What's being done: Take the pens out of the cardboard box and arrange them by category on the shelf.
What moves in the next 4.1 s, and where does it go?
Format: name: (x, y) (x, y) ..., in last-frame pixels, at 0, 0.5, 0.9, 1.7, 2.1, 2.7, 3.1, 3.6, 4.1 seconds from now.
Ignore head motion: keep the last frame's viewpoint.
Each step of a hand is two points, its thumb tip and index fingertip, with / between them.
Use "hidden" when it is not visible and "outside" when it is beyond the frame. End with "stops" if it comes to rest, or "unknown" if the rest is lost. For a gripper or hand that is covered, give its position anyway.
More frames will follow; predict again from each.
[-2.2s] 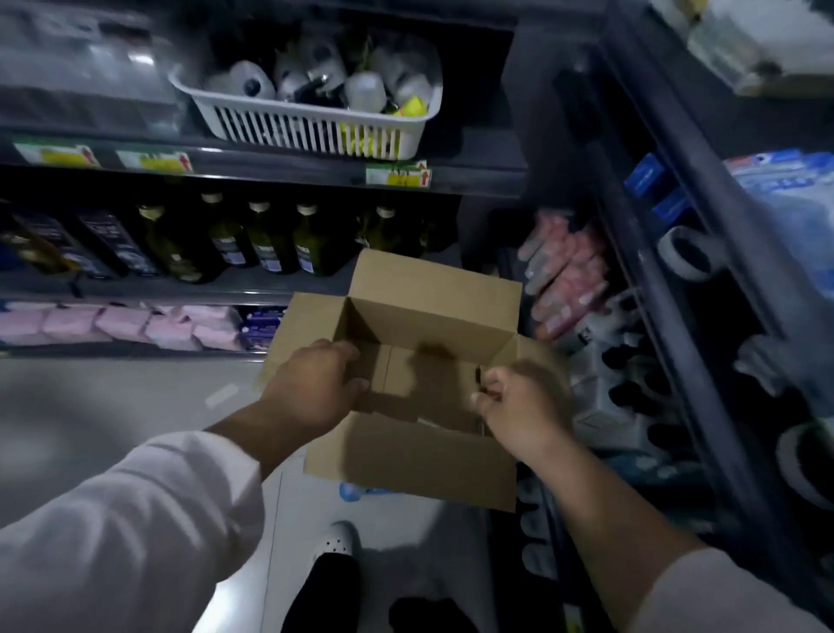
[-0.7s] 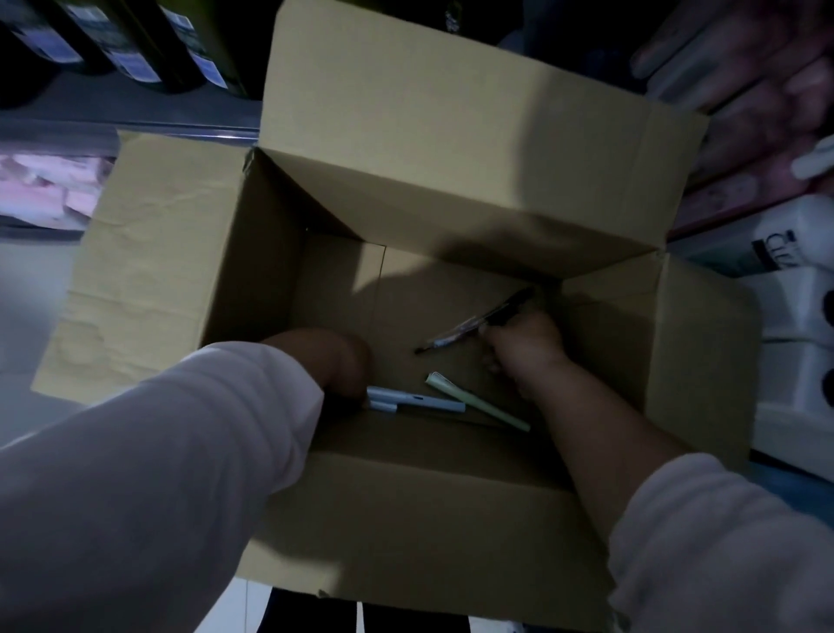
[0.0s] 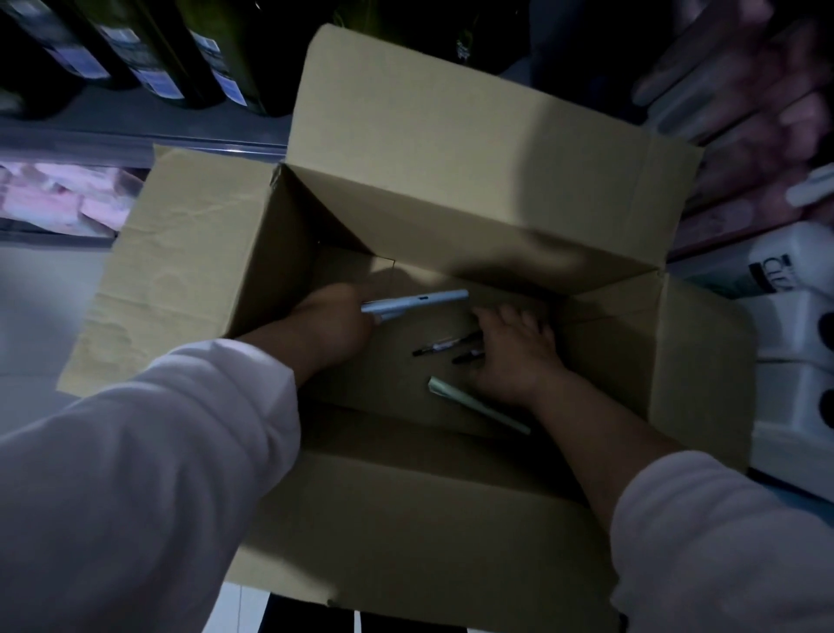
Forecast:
light green pen: (478, 406) (459, 382) (462, 333) hidden hidden hidden hidden hidden hidden
pair of black gel pens: (461, 346) (446, 371) (454, 320) hidden hidden hidden hidden hidden hidden
left hand: (381, 309)/(377, 306) (389, 309)/(382, 319) (392, 304)/(395, 316) unknown
right hand: (459, 370)/(473, 303) (463, 379)/(456, 348) (479, 343)/(470, 321) unknown

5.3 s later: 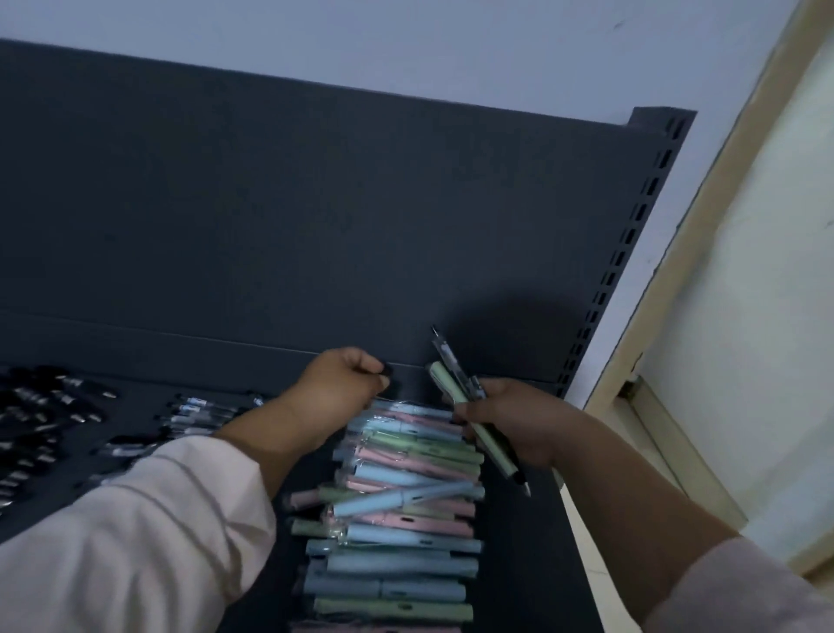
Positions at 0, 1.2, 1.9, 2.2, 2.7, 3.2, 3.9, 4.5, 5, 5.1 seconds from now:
light green pen: (472, 418) (410, 421) stops
pair of black gel pens: (470, 390) (384, 374) (176, 395) (65, 426) (102, 483) hidden hidden hidden hidden hidden
pile of clear-barrel gel pens: (176, 431) (176, 431) (176, 431) (176, 431) (157, 487) (186, 483) (168, 490) stops
left hand: (385, 377)/(383, 370) (315, 361)/(327, 362) (106, 392)/(111, 387) outside (52, 507)/(64, 459) (167, 514)/(184, 434) (377, 524)/(348, 446) (384, 462)/(358, 432) (387, 445)/(359, 411) (390, 429)/(357, 402)
right hand: (453, 409)/(449, 406) (416, 396)/(397, 386) (203, 401)/(177, 399) (102, 442)/(67, 449) (127, 496)/(135, 461) (213, 503)/(206, 462) (405, 524)/(411, 508) (408, 498)/(453, 450) (432, 466)/(457, 435) (440, 451)/(464, 426)

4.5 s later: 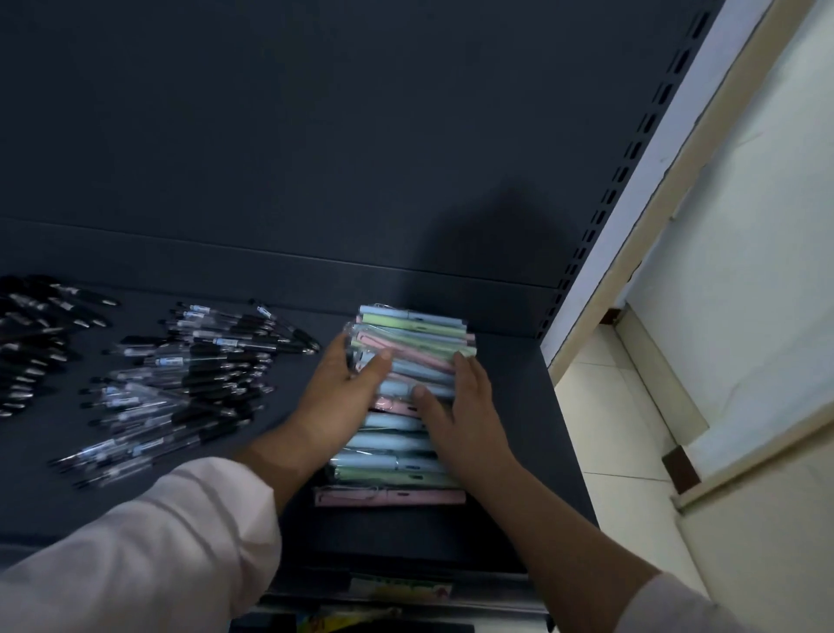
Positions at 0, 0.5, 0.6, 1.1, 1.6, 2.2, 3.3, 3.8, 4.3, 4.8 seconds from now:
pile of pastel pens: (401, 411) (404, 413) (406, 411) (404, 416) (403, 417) (400, 430) (438, 404) stops
pile of clear-barrel gel pens: (182, 389) (182, 389) (182, 389) (182, 389) (182, 389) (182, 389) (182, 389) (152, 389) (177, 372) (183, 370)
left hand: (393, 354)/(365, 331) (394, 341)/(365, 313) (398, 325)/(363, 306) (388, 291)/(367, 292) (417, 378)/(403, 333) (408, 434)/(395, 359) (82, 504)/(94, 377) (72, 503)/(61, 372) (126, 432)/(98, 332) (149, 451)/(157, 347)
right hand: (416, 386)/(457, 347) (437, 361)/(460, 336) (445, 346)/(466, 328) (435, 316)/(458, 307) (415, 377)/(419, 340) (403, 414)/(411, 364) (156, 461)/(212, 381) (130, 474)/(188, 371) (178, 394)/(235, 343) (172, 389)/(226, 357)

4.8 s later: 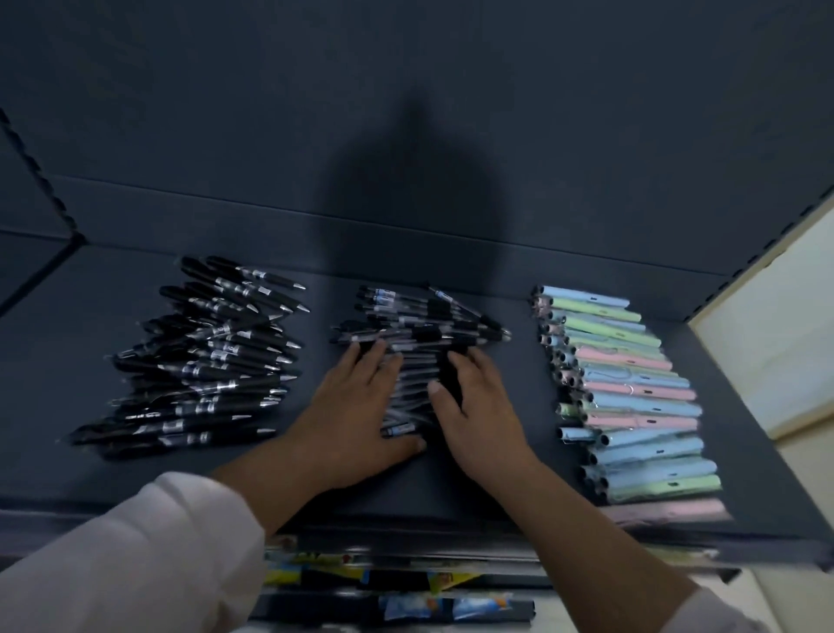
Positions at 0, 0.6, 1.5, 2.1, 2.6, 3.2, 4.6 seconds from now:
pile of clear-barrel gel pens: (417, 359) (419, 379) (413, 382) (415, 377) (408, 377) (400, 349) (413, 379)
single black retractable pen: hidden (418, 329) (418, 329) (418, 329) (402, 334) (186, 325) hidden
left hand: (430, 439)/(398, 337) (417, 331)/(371, 286) (389, 288)/(376, 260) (379, 297)/(380, 293) (371, 329)/(371, 315) (131, 317)/(135, 300) (390, 294)/(386, 273)
right hand: (432, 379)/(452, 346) (470, 307)/(485, 298) (444, 291)/(444, 279) (431, 306)/(431, 300) (429, 338)/(428, 328) (217, 333)/(221, 323) (440, 287)/(433, 282)

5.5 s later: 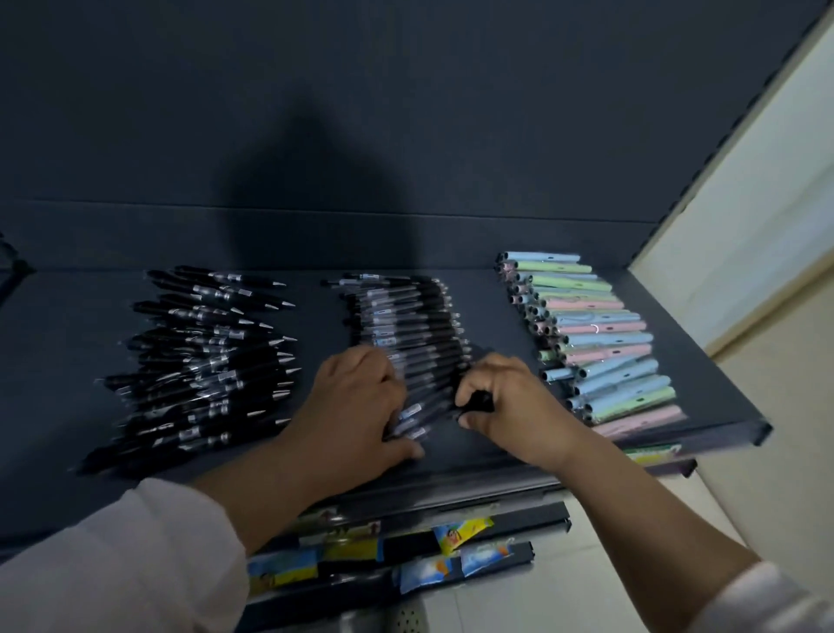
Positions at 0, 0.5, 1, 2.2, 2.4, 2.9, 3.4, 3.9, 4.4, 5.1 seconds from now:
pile of black retractable pens: (202, 365) (202, 365) (202, 365) (202, 365) (216, 362) (198, 364) (196, 364) (203, 368) (203, 374) (226, 396)
left hand: (432, 451)/(399, 419) (419, 400)/(369, 322) (369, 278)/(329, 251) (294, 311)/(256, 260) (217, 387)/(159, 299) (150, 473)/(126, 366) (124, 470)/(133, 356) (152, 409)/(137, 343) (124, 390)/(118, 332) (167, 298)/(148, 263)
right hand: (456, 420)/(455, 403) (433, 370)/(456, 328) (436, 280)/(450, 262) (332, 315)/(331, 271) (237, 392)/(230, 321) (170, 445)/(184, 362) (163, 439)/(213, 361) (176, 419)/(209, 364) (191, 398)/(228, 352) (218, 300)/(263, 269)

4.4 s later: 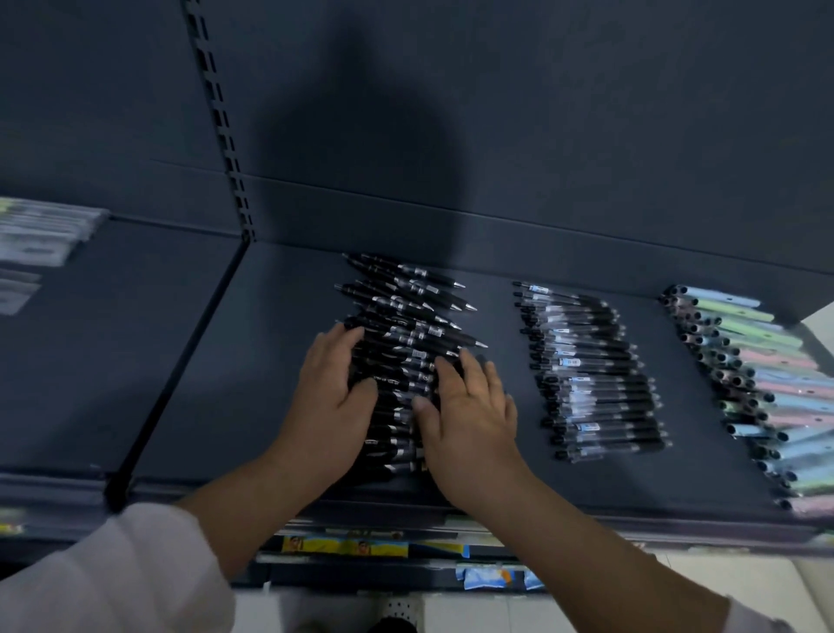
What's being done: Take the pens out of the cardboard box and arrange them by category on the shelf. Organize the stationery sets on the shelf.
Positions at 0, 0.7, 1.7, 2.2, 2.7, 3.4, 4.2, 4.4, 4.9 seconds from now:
pile of black retractable pens: (401, 363) (405, 384) (407, 388) (409, 382) (407, 379) (408, 357) (421, 341) stops
left hand: (366, 372)/(361, 318) (385, 288)/(365, 251) (401, 269)/(382, 243) (385, 320)/(382, 306) (382, 314)/(371, 266) (404, 416)/(394, 355) (63, 523)/(14, 422) outside outside
right hand: (419, 390)/(437, 350) (429, 297)/(459, 271) (426, 279)/(435, 256) (433, 328)/(435, 317) (441, 318)/(449, 284) (422, 409)/(445, 359) (218, 471)/(221, 403) (60, 458)/(68, 388) outside

